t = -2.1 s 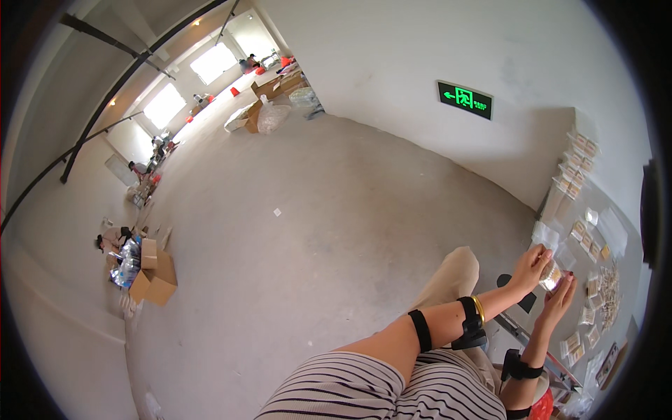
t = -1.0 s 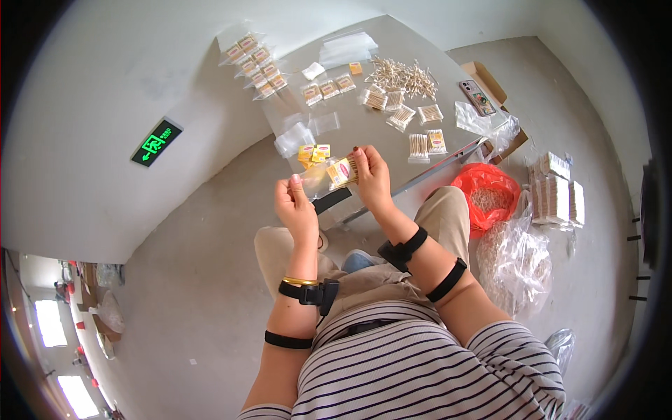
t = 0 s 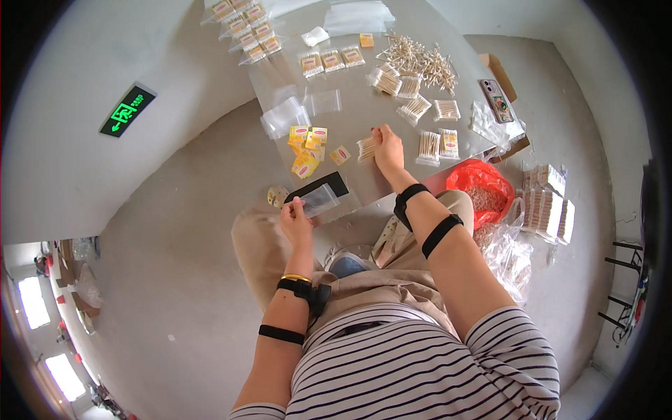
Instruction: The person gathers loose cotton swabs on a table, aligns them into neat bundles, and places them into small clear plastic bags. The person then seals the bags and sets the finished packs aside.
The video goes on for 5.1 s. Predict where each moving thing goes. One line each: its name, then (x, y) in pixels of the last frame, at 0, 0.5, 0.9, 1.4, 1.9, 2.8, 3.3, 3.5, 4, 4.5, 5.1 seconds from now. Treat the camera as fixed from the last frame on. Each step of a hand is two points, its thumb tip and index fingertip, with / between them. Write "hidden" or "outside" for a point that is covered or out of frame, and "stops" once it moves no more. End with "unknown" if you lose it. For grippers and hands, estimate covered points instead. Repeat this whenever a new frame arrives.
small clear plastic bag: (318, 199) (317, 197) (318, 196) (303, 198) (311, 211) (301, 218) (308, 204) (310, 200) hidden hidden hidden
left hand: (295, 196)/(302, 204) (301, 204)/(289, 206) (306, 201)/(299, 206) (293, 206)/(291, 209) (318, 225)/(297, 198) (300, 225)/(286, 204) (310, 213)/(298, 191) (313, 209)/(303, 186) (302, 195)/(301, 192) (348, 195)/(338, 166) (342, 191)/(337, 168)
right hand: (373, 129)/(377, 134) (367, 125)/(374, 127) (362, 152)/(366, 148) (322, 195)/(322, 193) (319, 208)/(326, 207) (319, 222)/(316, 216) (349, 209)/(346, 210) (348, 207)/(346, 209) (339, 214)/(337, 214) (378, 178)/(379, 171) (381, 158)/(374, 141)

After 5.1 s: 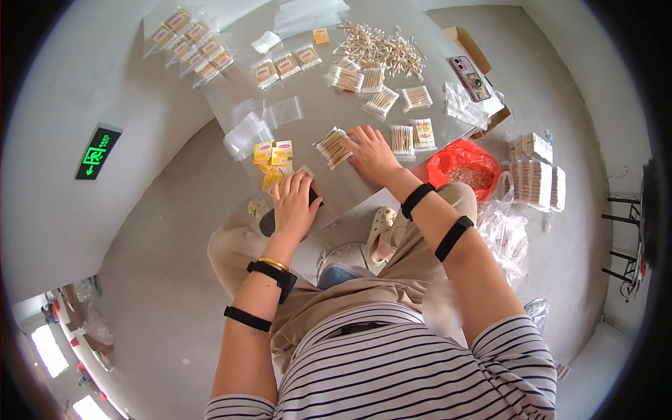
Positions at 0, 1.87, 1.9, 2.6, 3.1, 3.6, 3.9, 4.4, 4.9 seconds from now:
bundle of cotton swabs: (334, 147) (317, 142) stops
left hand: (319, 200)/(309, 177) (314, 196)/(308, 177) (312, 197)/(306, 177) (328, 179)/(323, 164) (330, 176)/(326, 165) (328, 177)/(327, 170) (327, 182)/(327, 177) (336, 177)/(330, 156) (328, 186)/(327, 170)
right hand: (353, 159)/(343, 144) (336, 162)/(327, 149) (336, 162)/(328, 149) (340, 172)/(337, 156) (349, 161)/(342, 156) (354, 157)/(350, 155) (354, 154)/(353, 153) (346, 159)/(344, 155) (348, 152)/(343, 149)

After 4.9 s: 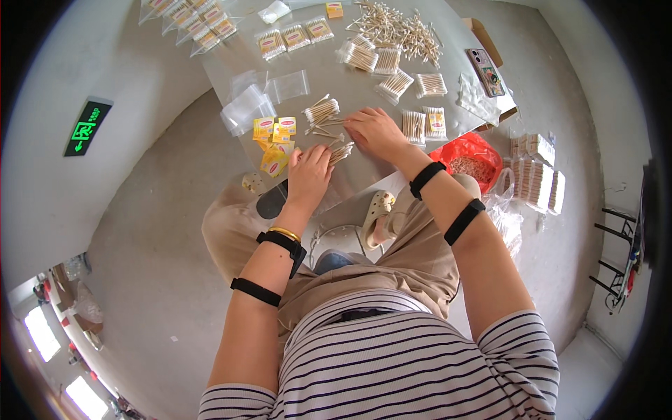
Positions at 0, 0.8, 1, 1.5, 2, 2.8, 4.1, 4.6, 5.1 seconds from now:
left hand: (330, 168)/(331, 151) (345, 179)/(330, 147) (350, 174)/(324, 142) (353, 181)/(331, 147) (349, 184)/(332, 149) (350, 180)/(331, 145) (342, 193)/(328, 162) (344, 193)/(330, 160) unknown
right hand: (354, 134)/(349, 130) (352, 134)/(345, 129) (362, 148)/(358, 130) (360, 155)/(360, 131) stops

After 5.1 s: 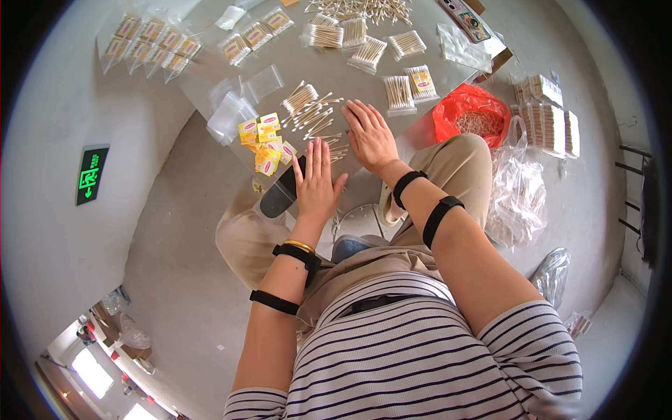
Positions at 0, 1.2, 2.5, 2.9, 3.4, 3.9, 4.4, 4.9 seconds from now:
single cotton swab: hidden hidden hidden hidden (329, 181) (347, 227) (558, 140) hidden

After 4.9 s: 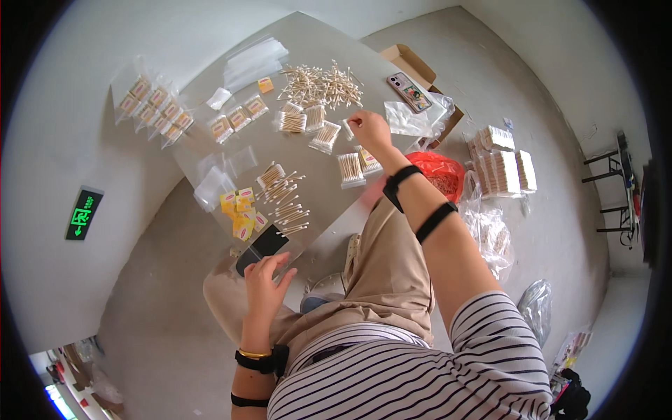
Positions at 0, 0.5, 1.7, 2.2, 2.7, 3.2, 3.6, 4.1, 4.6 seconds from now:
single cotton swab: hidden hidden hidden hidden hidden hidden hidden (289, 231) (283, 245)
single cotton swab: hidden hidden hidden hidden hidden hidden hidden (288, 235) (282, 248)
left hand: (295, 272)/(286, 256) (292, 281)/(287, 268) (310, 277)/(303, 264) (300, 253)/(292, 228) (303, 249)/(297, 227) (300, 251)/(289, 231) (301, 255)/(289, 234) (280, 235)/(276, 234) (274, 252)/(270, 251)
right hand: (353, 124)/(352, 122) (336, 112)/(341, 109) (308, 217)/(308, 215) (311, 218)/(310, 216) (310, 220)/(310, 218) (316, 214)/(315, 212) (301, 224)/(302, 222) (293, 231)/(290, 226) (296, 253)/(295, 248)

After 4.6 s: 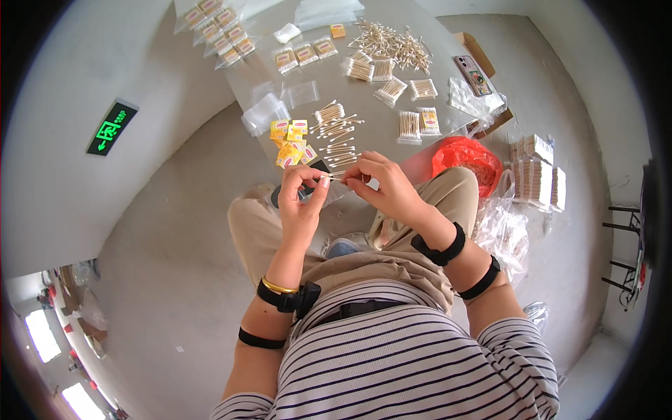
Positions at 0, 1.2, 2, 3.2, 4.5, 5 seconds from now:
single cotton swab: (338, 175) (401, 152) hidden hidden hidden hidden
left hand: (326, 181)/(323, 179) (337, 194)/(339, 181) (333, 186)/(331, 179) (337, 202)/(337, 190) (341, 204)/(329, 175) (341, 202)/(335, 177)
right hand: (349, 186)/(350, 180) (431, 162)/(428, 154) (408, 82)/(406, 79) (355, 150)/(355, 149) (364, 177)/(356, 165) (361, 178)/(355, 171)

